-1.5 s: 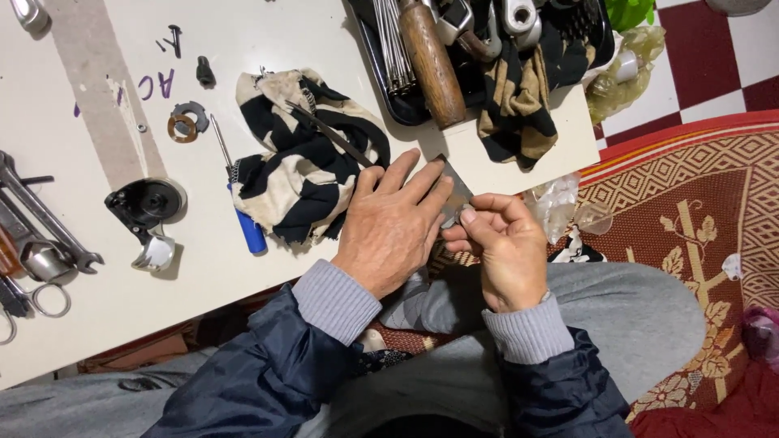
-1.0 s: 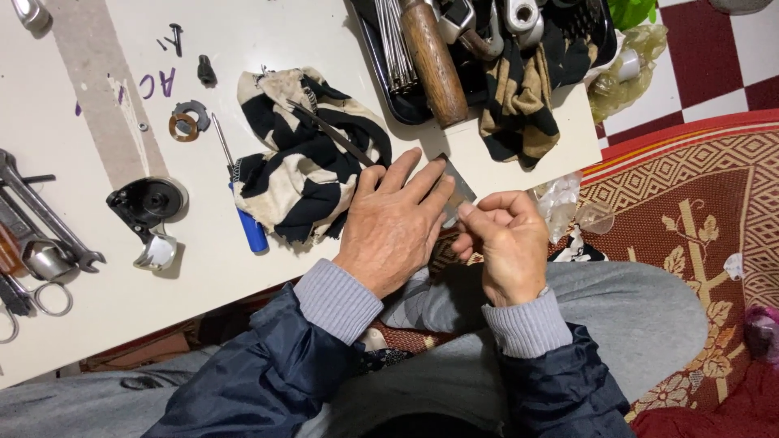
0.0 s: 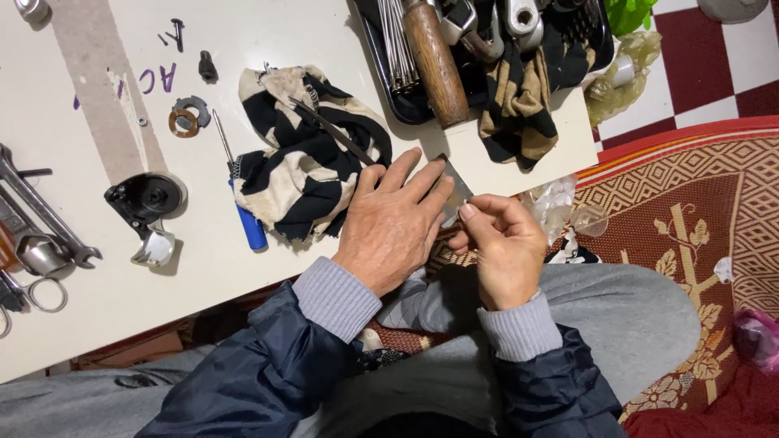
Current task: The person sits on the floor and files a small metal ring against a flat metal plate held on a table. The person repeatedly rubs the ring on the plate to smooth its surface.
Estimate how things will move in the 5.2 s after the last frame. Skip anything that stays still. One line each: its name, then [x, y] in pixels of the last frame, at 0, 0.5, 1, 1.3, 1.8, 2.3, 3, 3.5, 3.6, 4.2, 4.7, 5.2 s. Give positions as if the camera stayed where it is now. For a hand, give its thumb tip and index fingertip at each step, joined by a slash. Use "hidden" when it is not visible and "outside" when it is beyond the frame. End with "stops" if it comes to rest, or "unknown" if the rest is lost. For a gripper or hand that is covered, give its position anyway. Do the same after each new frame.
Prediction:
small metal ring: [465, 208] [458, 208] [461, 207] [461, 207] hidden hidden hidden hidden hidden [482, 205] [479, 208] [475, 209]
left hand: [441, 207]/[447, 179] [439, 220]/[446, 175] [442, 232]/[441, 184] [438, 229]/[441, 186] [437, 228]/[441, 185] [450, 220]/[441, 183] [443, 218]/[443, 185] stops
right hand: [468, 206]/[474, 201] [457, 219]/[454, 205] [458, 222]/[453, 211] [459, 220]/[455, 209] [464, 216]/[458, 206] [460, 216]/[460, 208] [461, 221]/[455, 211] [456, 224]/[448, 212] [457, 228]/[448, 214] [492, 211]/[491, 191] [490, 211]/[488, 197] [482, 211]/[486, 198]

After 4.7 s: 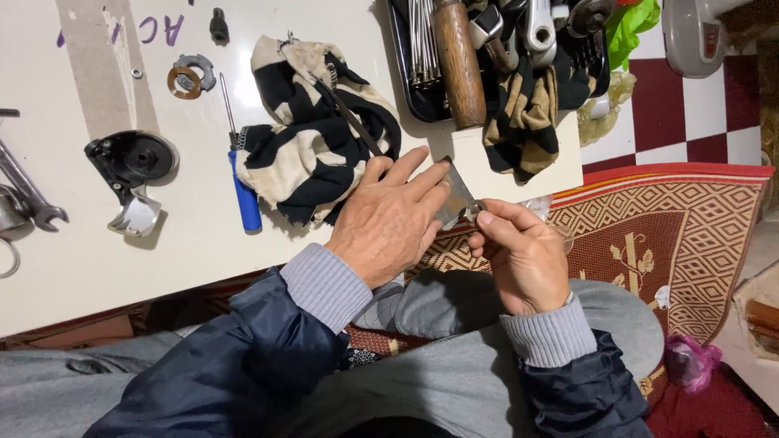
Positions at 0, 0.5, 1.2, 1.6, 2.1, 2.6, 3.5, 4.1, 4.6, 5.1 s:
small metal ring: [475, 212] [471, 212] [457, 220] [462, 213] [461, 211] [460, 208] hidden hidden hidden hidden
right hand: [486, 216]/[484, 203] [478, 215]/[482, 203] [456, 236]/[453, 220] [446, 244]/[452, 211] [439, 243]/[456, 202] [468, 228]/[467, 196] [456, 204]/[460, 226] [460, 205]/[457, 230] stops

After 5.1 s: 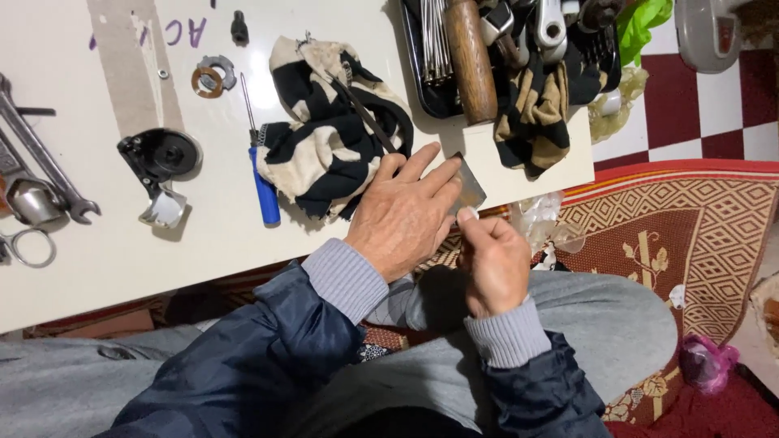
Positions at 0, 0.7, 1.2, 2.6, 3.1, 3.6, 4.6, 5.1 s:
small metal ring: hidden hidden [484, 213] [462, 223] stops
left hand: [450, 214]/[455, 179] [450, 214]/[455, 181] [451, 215]/[455, 181] [455, 218]/[457, 180] [454, 217]/[458, 180] [452, 223]/[457, 180] stops
right hand: [469, 207]/[471, 231] [470, 207]/[479, 228] [492, 215]/[484, 226] [460, 238]/[475, 216] [470, 233]/[475, 212] [467, 230]/[474, 216] [477, 227]/[479, 212] [470, 231]/[477, 216]

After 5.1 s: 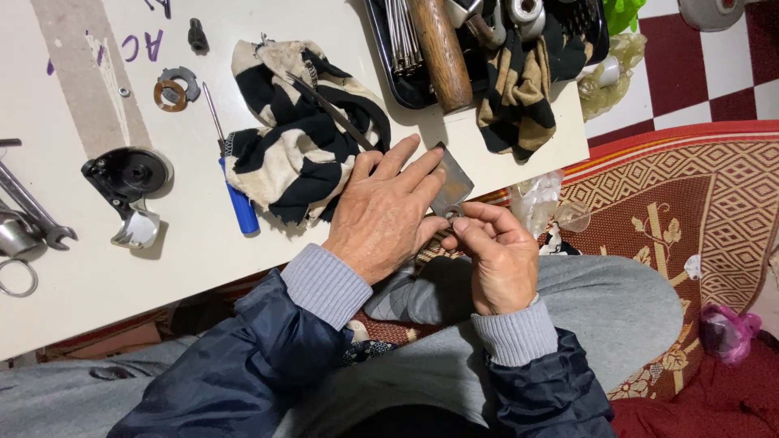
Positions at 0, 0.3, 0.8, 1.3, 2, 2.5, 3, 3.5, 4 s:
left hand: [443, 221]/[439, 173] [442, 223]/[438, 173] [440, 225]/[439, 172] [438, 225]/[438, 173] [439, 225]/[438, 173] [428, 221]/[440, 173] [436, 220]/[440, 173] [435, 205]/[441, 173] [437, 205]/[443, 172]
right hand: [460, 224]/[466, 207] [460, 223]/[465, 208] [463, 221]/[465, 207] [457, 223]/[466, 204] [475, 215]/[479, 202] [440, 229]/[448, 216] [451, 218]/[462, 204] [461, 210]/[469, 206] [460, 201]/[471, 204]

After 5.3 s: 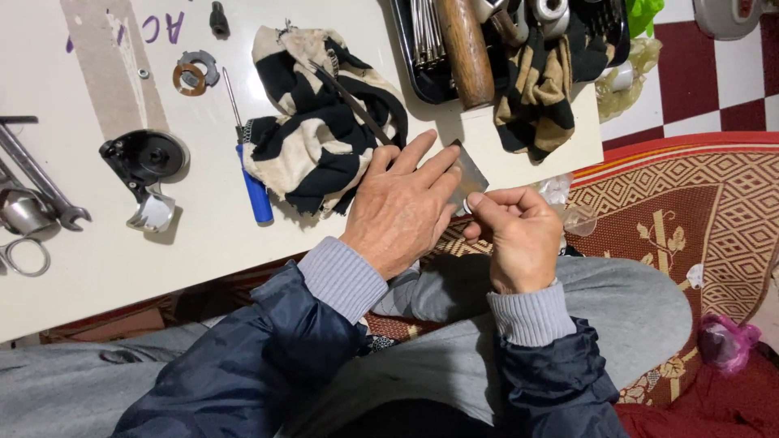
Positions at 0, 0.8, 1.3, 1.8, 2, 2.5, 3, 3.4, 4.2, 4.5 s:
right hand: [474, 198]/[484, 200] [473, 196]/[485, 199] [474, 197]/[485, 199] [492, 198]/[495, 192] [490, 203]/[500, 194] [466, 211]/[472, 199] [474, 211]/[486, 201] unknown

